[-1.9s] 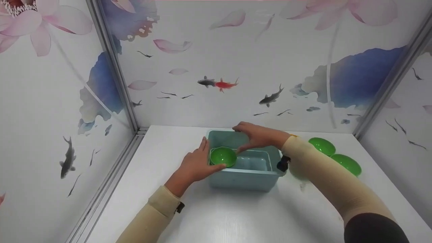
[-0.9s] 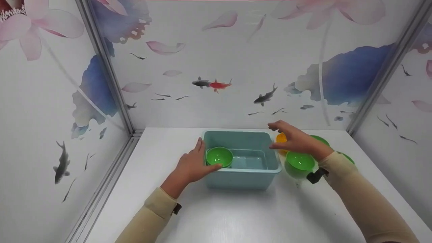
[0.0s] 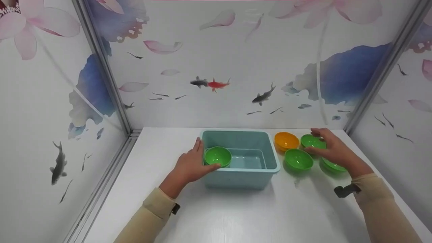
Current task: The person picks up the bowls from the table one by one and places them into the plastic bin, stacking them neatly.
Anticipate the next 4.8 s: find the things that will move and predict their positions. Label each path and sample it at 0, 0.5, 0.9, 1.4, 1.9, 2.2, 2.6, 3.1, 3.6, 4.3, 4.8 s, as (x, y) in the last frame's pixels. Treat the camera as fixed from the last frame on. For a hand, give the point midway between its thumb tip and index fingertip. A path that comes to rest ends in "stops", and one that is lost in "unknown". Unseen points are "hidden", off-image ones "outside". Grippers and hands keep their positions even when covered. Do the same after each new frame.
green plastic bowl: (333, 164) (333, 164) (333, 164) (333, 164) (333, 164) (333, 164) (333, 164) (334, 160) (334, 160) (333, 160) (336, 156)
right hand: (310, 140) (329, 145) (338, 148) (338, 153) (337, 157) (338, 157) (338, 158) (337, 159) (336, 159) (337, 159) (339, 156)

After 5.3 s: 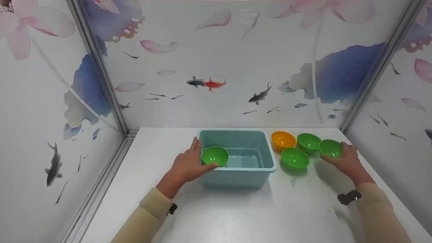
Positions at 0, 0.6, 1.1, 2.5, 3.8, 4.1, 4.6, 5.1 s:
green plastic bowl: (331, 149) (321, 142) (308, 138) (271, 132) (237, 134) (231, 136) (223, 136) (218, 136)
right hand: (332, 151) (324, 143) (310, 138) (273, 133) (241, 136) (234, 138) (225, 137) (221, 138)

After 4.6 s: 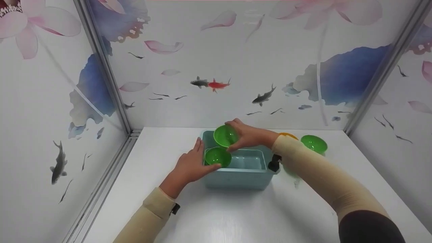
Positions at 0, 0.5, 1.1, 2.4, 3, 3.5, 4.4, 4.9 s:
green plastic bowl: (226, 136) (222, 137) (221, 137) (217, 148) (217, 151) (217, 153) stops
right hand: (229, 138) (224, 139) (222, 140) (220, 149) (219, 152) (219, 153) stops

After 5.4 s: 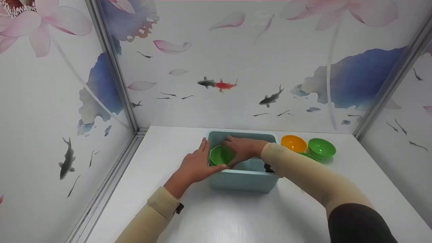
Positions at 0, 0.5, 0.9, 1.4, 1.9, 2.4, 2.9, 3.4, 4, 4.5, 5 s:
right hand: (227, 157) (239, 140) (261, 135) (293, 137) (308, 150) (310, 155) (305, 162) stops

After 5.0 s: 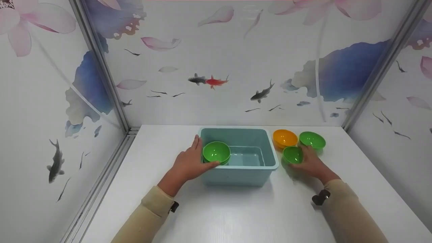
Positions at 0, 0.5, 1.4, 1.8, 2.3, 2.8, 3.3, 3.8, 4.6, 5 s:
green plastic bowl: (292, 156) (294, 156) (296, 153) (295, 151) (294, 147) (293, 142) (293, 139) (290, 137) (281, 133) (274, 131)
right hand: (295, 154) (296, 154) (297, 152) (296, 150) (295, 147) (294, 142) (294, 139) (292, 137) (283, 135) (276, 132)

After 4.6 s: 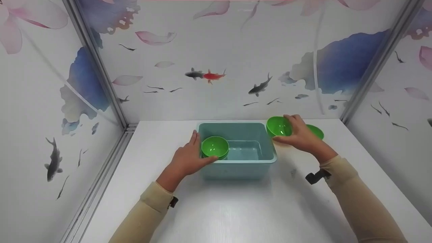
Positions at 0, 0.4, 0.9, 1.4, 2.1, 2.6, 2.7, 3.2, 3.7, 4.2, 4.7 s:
green plastic bowl: (279, 127) (272, 125) (264, 123) (251, 124) (242, 123) (233, 121) (231, 121) (223, 122) (220, 124) (216, 131) (215, 134)
right hand: (281, 128) (274, 126) (266, 125) (254, 127) (244, 125) (235, 124) (233, 124) (226, 126) (222, 127) (219, 134) (218, 137)

